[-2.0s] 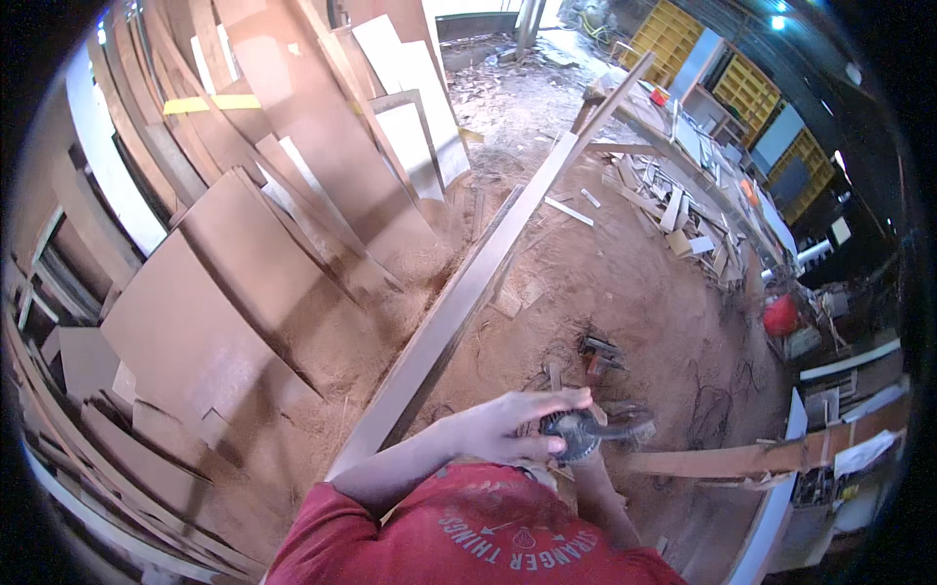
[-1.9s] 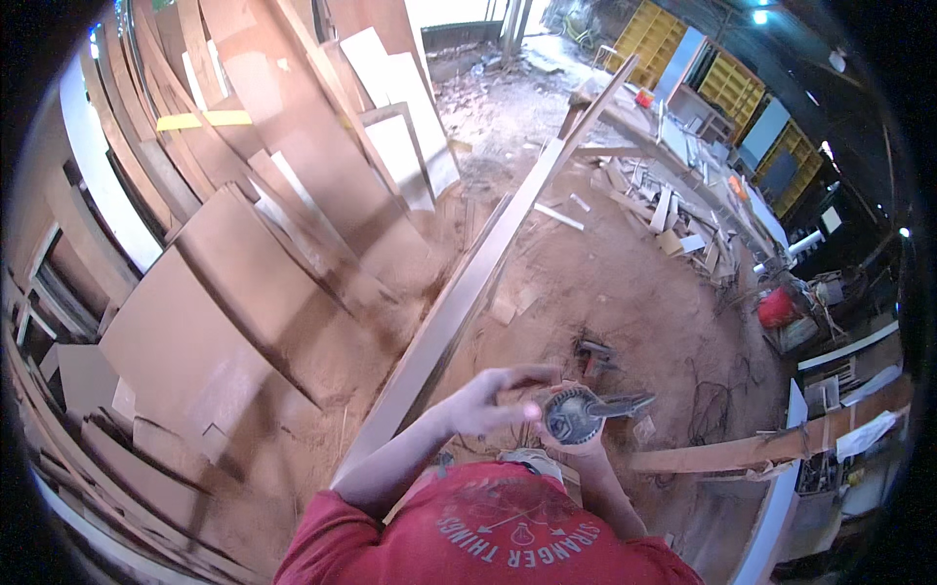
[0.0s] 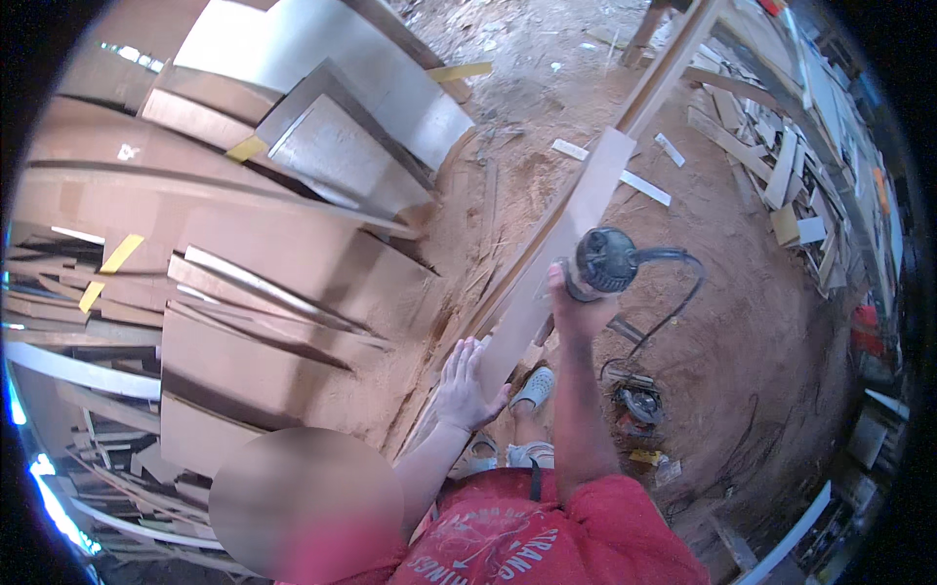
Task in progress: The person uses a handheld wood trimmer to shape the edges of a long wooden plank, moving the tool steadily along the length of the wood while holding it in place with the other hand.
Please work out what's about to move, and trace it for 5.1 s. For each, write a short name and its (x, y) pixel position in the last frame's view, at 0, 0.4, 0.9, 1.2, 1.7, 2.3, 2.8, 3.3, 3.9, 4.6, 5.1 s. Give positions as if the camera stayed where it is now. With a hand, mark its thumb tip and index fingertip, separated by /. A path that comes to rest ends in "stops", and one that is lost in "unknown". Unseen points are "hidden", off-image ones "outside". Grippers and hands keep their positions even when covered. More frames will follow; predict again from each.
handheld wood trimmer: (597, 268) (610, 272) (616, 264) (619, 261) (629, 225) (638, 180) (647, 153) (655, 131) (659, 104) (614, 316) (665, 334)
long pale wooden plank: (515, 325) (514, 352) (511, 362) (512, 362) (503, 366) (495, 369) (492, 364) (489, 362) (484, 363) (487, 359) (482, 368)
left hand: (503, 386)/(474, 345) (513, 390)/(481, 347) (515, 392)/(480, 348) (513, 394)/(481, 350) (508, 395)/(477, 349) (501, 397)/(475, 349) (498, 398)/(473, 351) (498, 400)/(473, 354) (491, 401)/(470, 355) (494, 397)/(472, 352) (493, 389)/(472, 348)
right hand: (555, 268)/(577, 260) (566, 268)/(601, 255) (579, 253)/(618, 240) (581, 249)/(619, 236) (586, 218)/(623, 209) (597, 178)/(623, 171) (607, 151)/(632, 149) (619, 128)/(641, 127) (628, 103)/(652, 106) (572, 304)/(600, 282) (641, 326)/(655, 308)

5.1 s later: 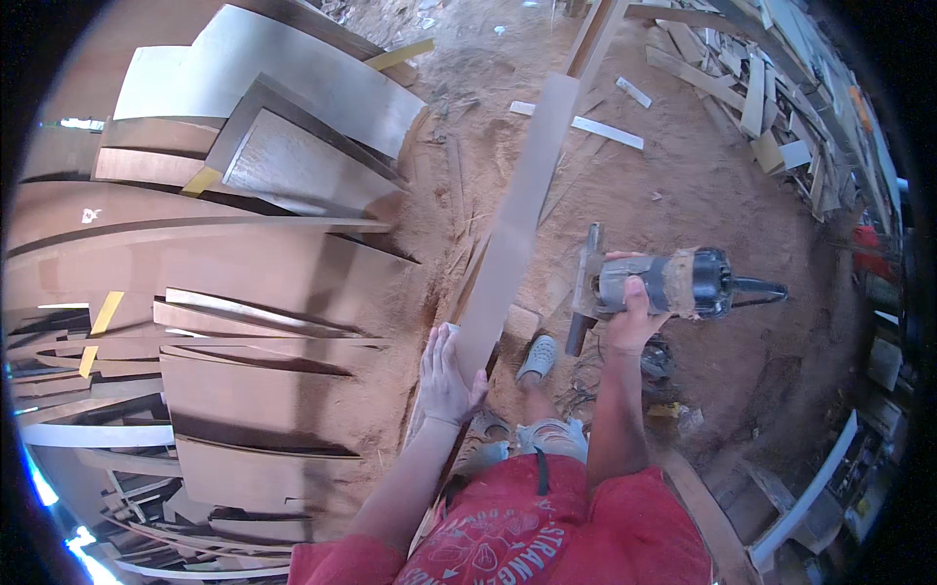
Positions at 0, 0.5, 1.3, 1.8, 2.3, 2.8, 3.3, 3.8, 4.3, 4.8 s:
handheld wood trimmer: (654, 284) (680, 426) outside outside (650, 519) (716, 462) (720, 474) (711, 501) (708, 509) (714, 500)
long pale wooden plank: (471, 351) (463, 376) (455, 435) stops
left hand: (482, 372)/(451, 333) (510, 388)/(494, 359) outside outside (626, 556)/(644, 508) (695, 502)/(705, 422) (687, 532)/(718, 456) (672, 541)/(715, 477) (681, 540)/(715, 486) (687, 539)/(715, 474)
right hand: (625, 279)/(638, 257) (644, 427)/(685, 390) outside/(618, 584) outside (587, 534)/(582, 518) (796, 443)/(774, 437) (781, 460)/(783, 432) (774, 504)/(779, 485) (780, 505)/(778, 490) (788, 493)/(786, 474)

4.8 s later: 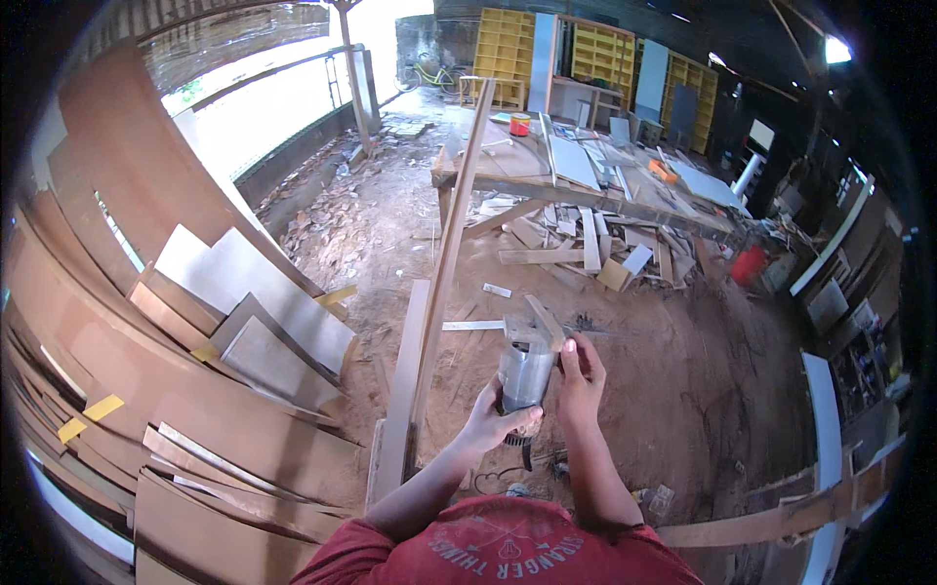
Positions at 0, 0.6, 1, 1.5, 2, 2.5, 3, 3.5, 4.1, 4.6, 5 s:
handheld wood trimmer: (526, 377) (542, 374) (542, 375) (541, 371) (561, 372) (565, 371) (575, 375) (575, 376) (554, 379) (533, 391) (542, 411)
left hand: (537, 411)/(523, 374) (560, 411)/(545, 370) (556, 411)/(544, 375) (557, 406)/(546, 372) (577, 413)/(569, 369) (579, 413)/(569, 371) (590, 418)/(582, 375) (587, 423)/(581, 379) (568, 419)/(554, 379) (541, 429)/(528, 382) (536, 442)/(526, 392)
right hand: (569, 343)/(560, 340) (581, 339)/(568, 341) (576, 343)/(564, 345) (577, 335)/(565, 335) (605, 335)/(592, 341) (607, 334)/(592, 333) (617, 335)/(600, 341) (620, 338)/(606, 353) (596, 347)/(585, 349) (607, 340)/(611, 339) (593, 365)/(594, 374)

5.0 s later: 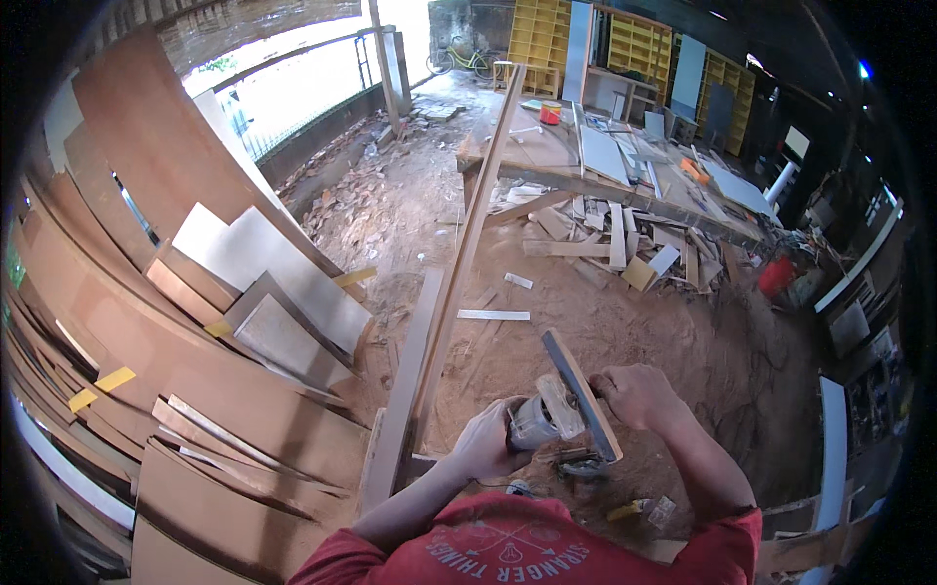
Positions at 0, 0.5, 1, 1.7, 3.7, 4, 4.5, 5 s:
handheld wood trimmer: (539, 420) (549, 424) (533, 404) (525, 350) (467, 512) (460, 514) (463, 385) (422, 363)
long pale wooden plank: (387, 456) (387, 456) (387, 456) (387, 456) (387, 456) (387, 456) (390, 439) (399, 442)
left hand: (529, 451)/(524, 397) (535, 455)/(534, 406) (536, 435)/(521, 388) (529, 357)/(540, 351) (441, 540)/(441, 495) (430, 539)/(434, 492) (414, 451)/(384, 428) (408, 460)/(384, 442)
right hand: (597, 377)/(598, 385) (598, 383)/(604, 400) (622, 363)/(617, 386) (501, 456)/(523, 409) (453, 511)/(462, 476) (450, 517)/(460, 482) (439, 403)/(451, 390) (406, 368)/(418, 363)

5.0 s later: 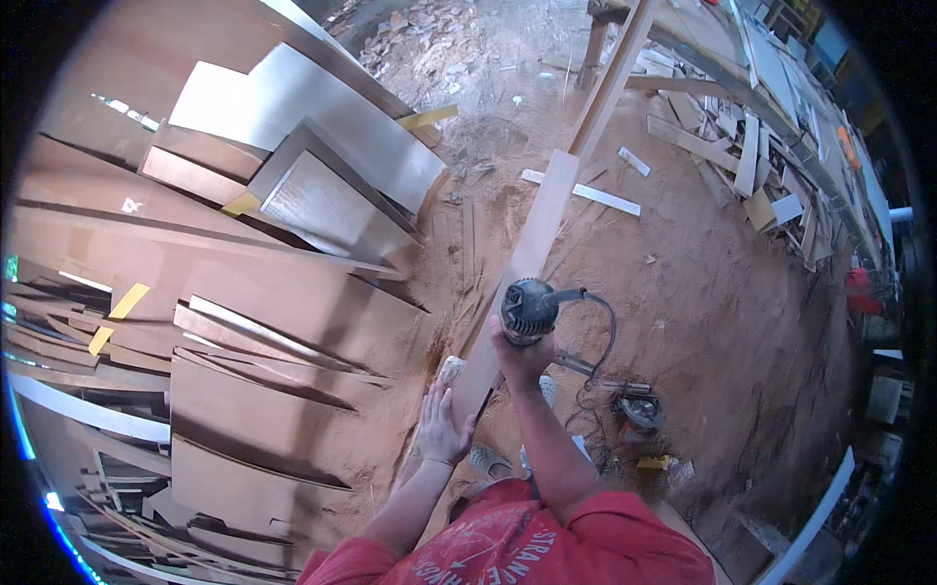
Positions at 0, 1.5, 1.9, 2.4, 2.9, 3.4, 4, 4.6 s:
handheld wood trimmer: (526, 314) (578, 198) (589, 151) (601, 107) (640, 293) (572, 442) (484, 513) (378, 582)
long pale wooden plank: (468, 398) (467, 408) (462, 413) (458, 403) (462, 401) (465, 391) (396, 534) outside
left hand: (475, 418)/(450, 390) (476, 436)/(449, 397) (472, 439)/(446, 399) (465, 434)/(444, 396) (468, 432)/(446, 394) (477, 412)/(443, 380) (370, 559)/(358, 558) outside
right hand: (500, 319)/(519, 312) (541, 202)/(571, 187) (556, 157)/(588, 149) (572, 118)/(601, 116) (604, 292)/(636, 277) (541, 446)/(561, 428) (472, 527)/(470, 498) outside/(374, 572)

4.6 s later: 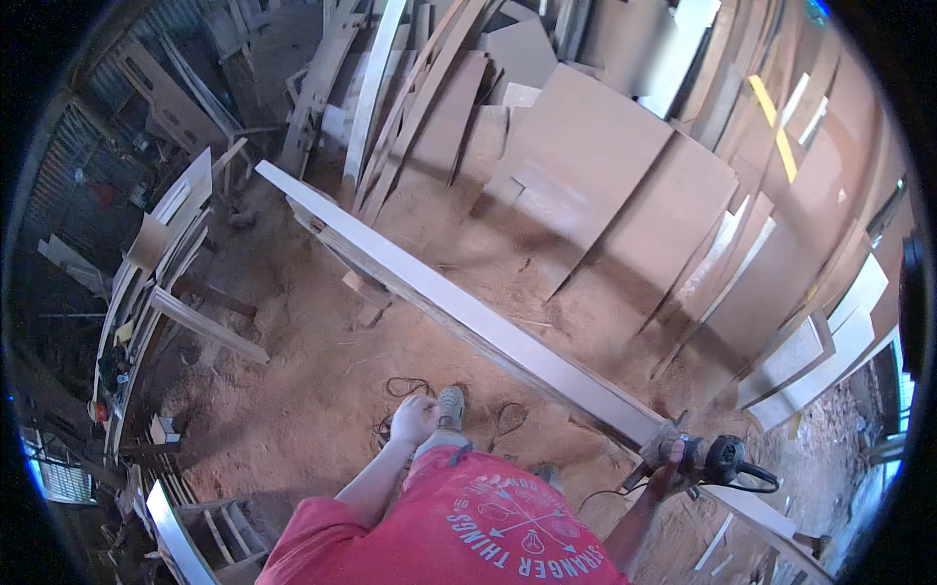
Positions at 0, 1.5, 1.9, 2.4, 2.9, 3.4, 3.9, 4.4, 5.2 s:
handheld wood trimmer: (700, 458) (650, 532) (638, 529) (547, 503) (453, 457) (376, 389) (322, 326) (260, 278) (280, 251)
long pale wooden plank: (498, 331) (616, 419) (573, 397) (530, 361) (509, 335) (392, 245) (376, 240) (391, 252) (411, 268)
left hand: (442, 406)/(438, 401) (539, 382)/(561, 350) (433, 291)/(449, 259) (429, 303)/(432, 279) (396, 276)/(410, 241) (321, 231)/(321, 201) (298, 198)/(310, 176) (316, 214)/(331, 201) (357, 244)/(381, 230)
right hand: (669, 448)/(690, 444) (638, 505)/(654, 516) (626, 500)/(645, 517) (539, 466)/(551, 499) (453, 422)/(475, 462) (377, 360)/(397, 388) (325, 302)/(334, 332) (271, 260)/(273, 278) (289, 230)/(295, 244)

